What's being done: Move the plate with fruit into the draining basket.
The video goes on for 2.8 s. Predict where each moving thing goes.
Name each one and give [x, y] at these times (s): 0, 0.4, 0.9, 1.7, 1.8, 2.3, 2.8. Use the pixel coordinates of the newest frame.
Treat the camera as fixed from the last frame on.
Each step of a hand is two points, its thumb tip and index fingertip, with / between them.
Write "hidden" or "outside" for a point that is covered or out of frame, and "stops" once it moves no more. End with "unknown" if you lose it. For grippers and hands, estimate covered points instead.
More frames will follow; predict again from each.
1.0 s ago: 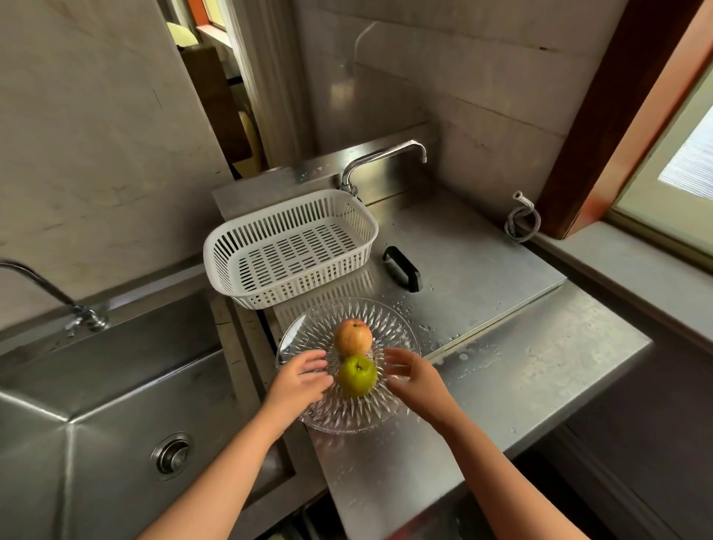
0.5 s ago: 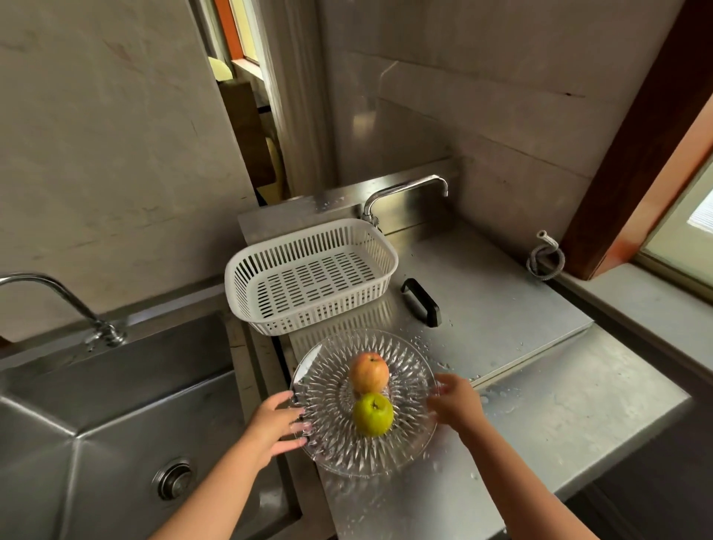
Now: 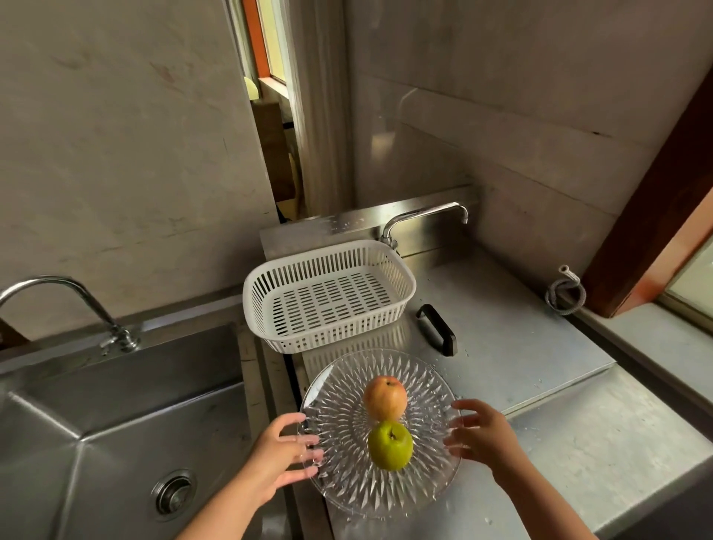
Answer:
clear glass plate with two fruits: [380, 432] [371, 378] [336, 299] [323, 287] stops
left hand: [307, 451]/[308, 419] [292, 393]/[294, 361] [266, 317]/[266, 294] [268, 304]/[269, 289] [269, 306]/[269, 292] [274, 303]/[273, 289] [275, 305]/[270, 294]
right hand: [459, 442]/[450, 415] [450, 371]/[444, 345] [402, 294]/[396, 277] [376, 285]/[370, 269] [375, 287]/[370, 272] [378, 283]/[371, 271] [372, 282]/[373, 272]

